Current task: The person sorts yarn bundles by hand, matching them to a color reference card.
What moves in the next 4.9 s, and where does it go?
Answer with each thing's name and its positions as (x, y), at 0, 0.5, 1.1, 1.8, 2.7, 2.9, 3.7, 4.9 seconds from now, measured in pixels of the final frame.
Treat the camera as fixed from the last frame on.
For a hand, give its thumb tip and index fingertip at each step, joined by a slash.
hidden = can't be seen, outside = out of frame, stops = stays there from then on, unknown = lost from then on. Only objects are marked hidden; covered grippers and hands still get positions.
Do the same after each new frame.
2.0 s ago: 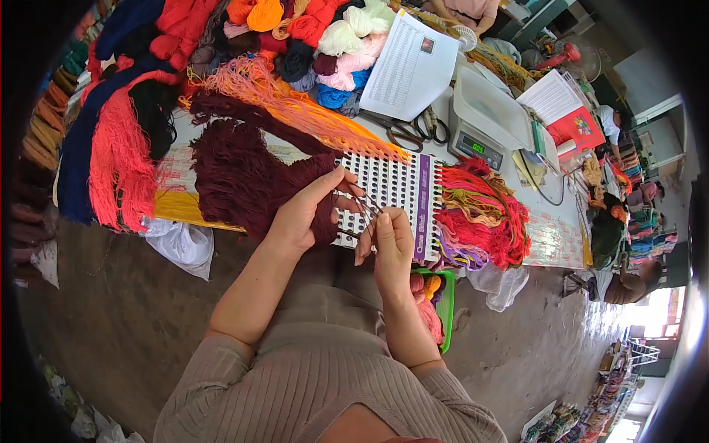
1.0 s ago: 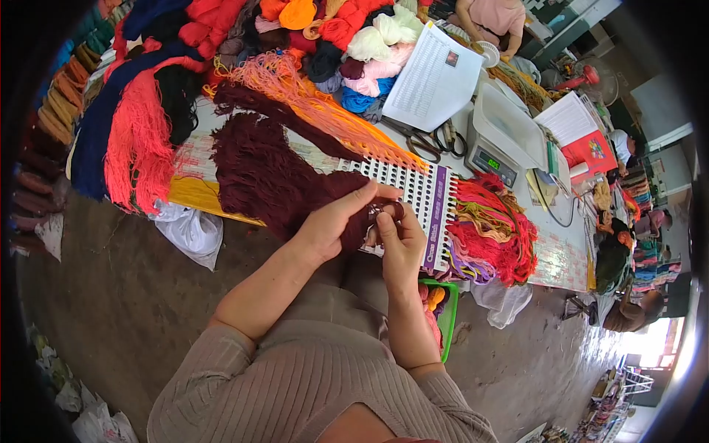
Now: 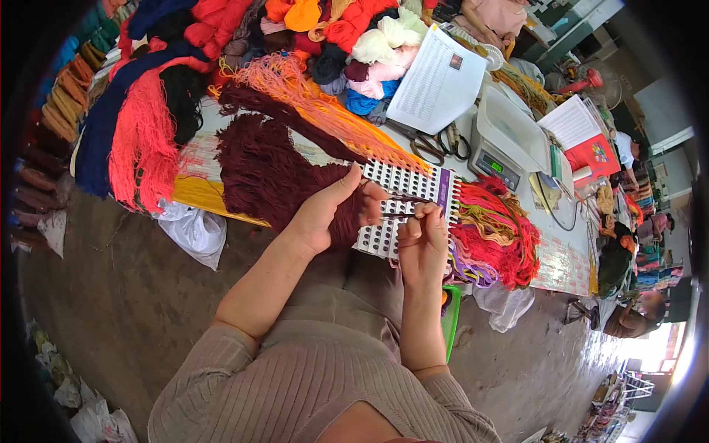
large maroon yarn bundle: (284, 183) (289, 181) (285, 178) (214, 147) (275, 159) (275, 160) (276, 157) (264, 140)
small bunch of maroon strands: (410, 202) (393, 209) (375, 218) (525, 226) (451, 212) (451, 212) (448, 214) (331, 126)
white perforated thread card: (404, 205) (404, 205) (404, 205) (404, 205) (386, 210) (387, 211) (386, 210) (401, 207)
left hand: (354, 168)/(379, 197) (374, 188)/(397, 199) (358, 172)/(373, 192) (112, 64)/(114, 65) (376, 170)/(379, 174) (378, 168)/(379, 173) (369, 152)/(366, 167) (282, 97)/(275, 91)
right hand: (434, 212)/(421, 213) (384, 214)/(381, 212) (388, 227)/(385, 226) (622, 253)/(620, 254) (392, 168)/(394, 168) stops

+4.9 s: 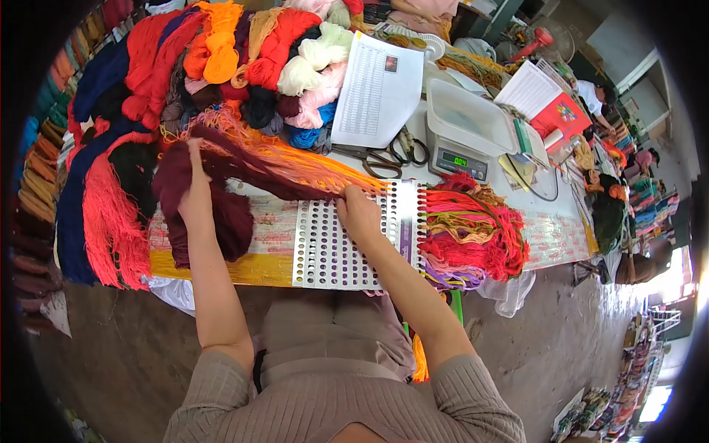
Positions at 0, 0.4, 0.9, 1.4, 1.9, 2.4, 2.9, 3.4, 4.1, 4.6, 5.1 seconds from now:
large maroon yarn bundle: (211, 207) (239, 204) (240, 208) (235, 195) (186, 180) (246, 230) (230, 232) (226, 232) (229, 240) (227, 239) (224, 235)
small bunch of maroon strands: (271, 175) (331, 196) (325, 200) (316, 193) (254, 166) hidden hidden hidden hidden hidden hidden
left hand: (215, 161)/(209, 155) (312, 188)/(312, 162) (313, 193)/(313, 172) (295, 161)/(300, 156) (168, 94)/(171, 83) (333, 207)/(354, 202) (302, 209)/(329, 212) (296, 210)/(325, 212) (308, 221)/(342, 224) (300, 219)/(323, 226) (292, 216)/(314, 222)
right hand: (341, 201)/(347, 197) (346, 201)/(354, 196) (332, 209)/(345, 195) (334, 210)/(336, 199) (330, 209)/(331, 193) (335, 230)/(337, 223) (351, 243)/(346, 252) (355, 248)/(348, 259) (340, 244)/(334, 246) (345, 248)/(336, 256) (350, 247)/(342, 260)

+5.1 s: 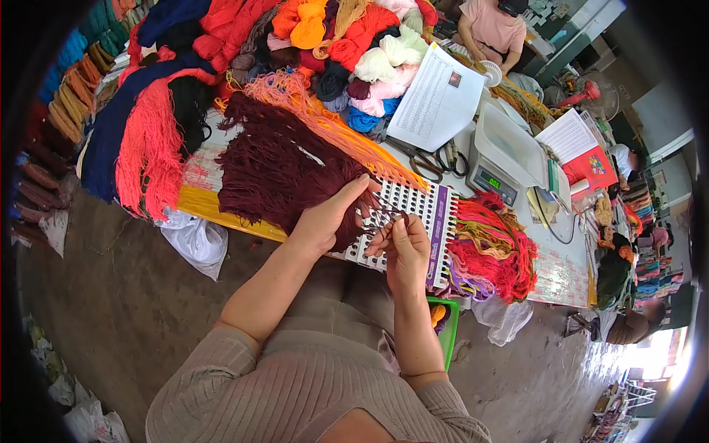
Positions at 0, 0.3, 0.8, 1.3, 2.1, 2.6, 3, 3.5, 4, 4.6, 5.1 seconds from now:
large maroon yarn bundle: (288, 177) (288, 178) (290, 179) (307, 180) (286, 181) (287, 181) (294, 183) (297, 180) (296, 180) (291, 191) (293, 190)
small bunch of maroon strands: (388, 213) (388, 213) (391, 214) (395, 215) (393, 215) (388, 218) (392, 217) (393, 216) (374, 229) (383, 217) (398, 215)
left hand: (360, 177)/(376, 189) (361, 180)/(377, 192) (366, 181)/(381, 196) (366, 183)/(378, 196) (364, 184)/(378, 198) (360, 186)/(375, 198) (362, 185)/(375, 199) (364, 182)/(378, 197) (365, 179)/(381, 192) (378, 195)/(402, 207) (371, 187)/(392, 202)
right hand: (403, 219)/(391, 229) (404, 220)/(391, 229) (406, 220)/(392, 230) (410, 225)/(395, 233) (406, 223)/(392, 231) (403, 226)/(389, 236) (403, 228)/(390, 235) (404, 227)/(392, 232) (380, 244)/(368, 255) (382, 220)/(376, 217) (397, 222)/(389, 222)

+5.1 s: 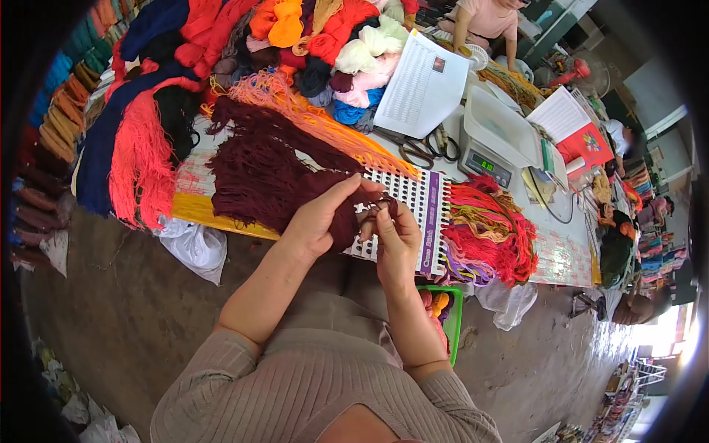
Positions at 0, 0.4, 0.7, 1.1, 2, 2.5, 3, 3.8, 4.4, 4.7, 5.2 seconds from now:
large maroon yarn bundle: (277, 186) (276, 186) (268, 183) (255, 172) (270, 169) (283, 164) (273, 164) (285, 165) (252, 138) (278, 159) (282, 161)
small bunch of maroon strands: (384, 203) (387, 203) (380, 202) (450, 197) (450, 224) (457, 228) (446, 223) (434, 219) (341, 158) (369, 173) (368, 174)
white perforated thread card: (401, 214) (401, 214) (401, 214) (401, 214) (376, 218) (385, 218) (378, 219) stops
left hand: (354, 177)/(378, 191) (351, 176)/(371, 189) (331, 176)/(335, 194) (167, 103)/(163, 111) (370, 168)/(373, 177) (380, 174)/(378, 183) (363, 157)/(364, 167) (382, 171)/(376, 184) (319, 113)/(299, 96) (350, 148)/(357, 126) (361, 166)/(369, 137)
right hand: (384, 210)/(376, 211) (393, 209)/(381, 216) (413, 212)/(414, 211) (584, 224)/(578, 223) (388, 176)/(388, 178) (384, 175)/(385, 178) (384, 178)/(390, 175) (386, 178)/(391, 170) (393, 178)/(399, 177) (389, 180)/(397, 177) (375, 183)/(390, 173)

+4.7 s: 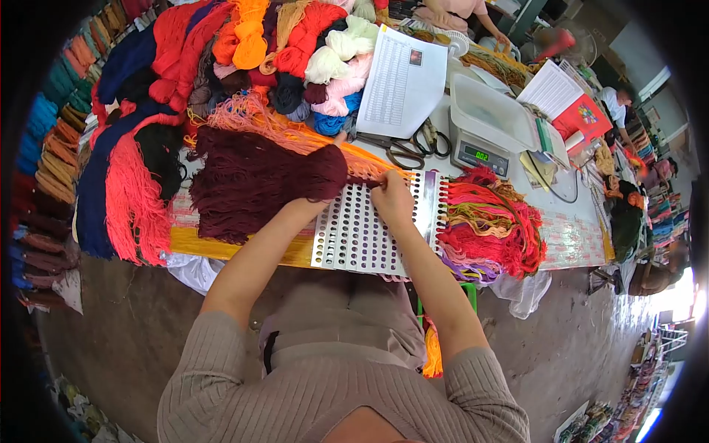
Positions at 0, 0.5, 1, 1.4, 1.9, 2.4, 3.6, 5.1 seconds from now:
large maroon yarn bundle: (264, 183) (265, 186) (262, 181) (226, 159) (240, 179) (225, 176) (286, 208) (259, 207)
small bunch of maroon strands: (360, 182) (357, 183) (355, 178) (294, 141) (271, 130) stops
left hand: (335, 160)/(338, 137) (346, 179)/(349, 148) (339, 148)/(341, 128) (242, 72)/(238, 54) (318, 161)/(325, 168) (283, 147)/(299, 155) (341, 201)/(366, 207) (322, 201)/(346, 199)
right hand: (377, 188)/(386, 183) (363, 194)/(377, 181) (364, 194)/(373, 181) (362, 194)/(372, 183) (361, 194)/(371, 183) (374, 173)/(374, 174) (392, 213)/(367, 209) (383, 231)/(372, 237)

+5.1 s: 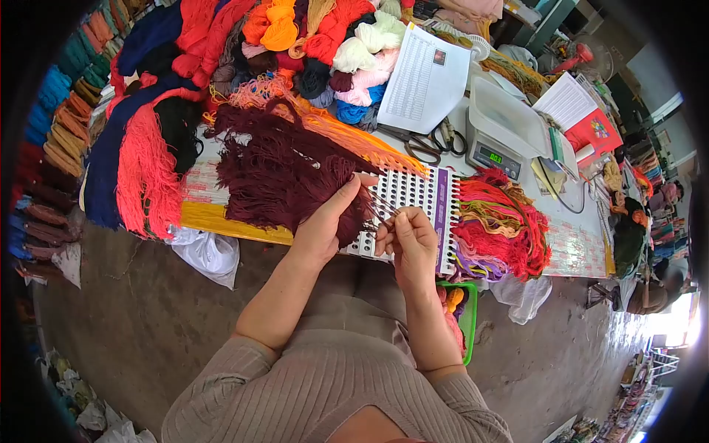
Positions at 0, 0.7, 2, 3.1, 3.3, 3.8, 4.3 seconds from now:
large maroon yarn bundle: (286, 179) (291, 186) (284, 184) (291, 199) stops
small bunch of maroon strands: (383, 213) (393, 216) (372, 226) (396, 209) stops
left hand: (350, 180)/(373, 180) (360, 183)/(382, 186) (353, 178)/(376, 189) (368, 188)/(395, 197) (367, 188)/(395, 199) (361, 180)/(379, 186) (360, 181)/(379, 187)
right hand: (404, 214)/(394, 220) (411, 214)/(400, 220) (382, 225)/(371, 238) (396, 219)/(385, 209) (397, 219)/(382, 210) (406, 215)/(395, 227) (407, 213)/(395, 223)

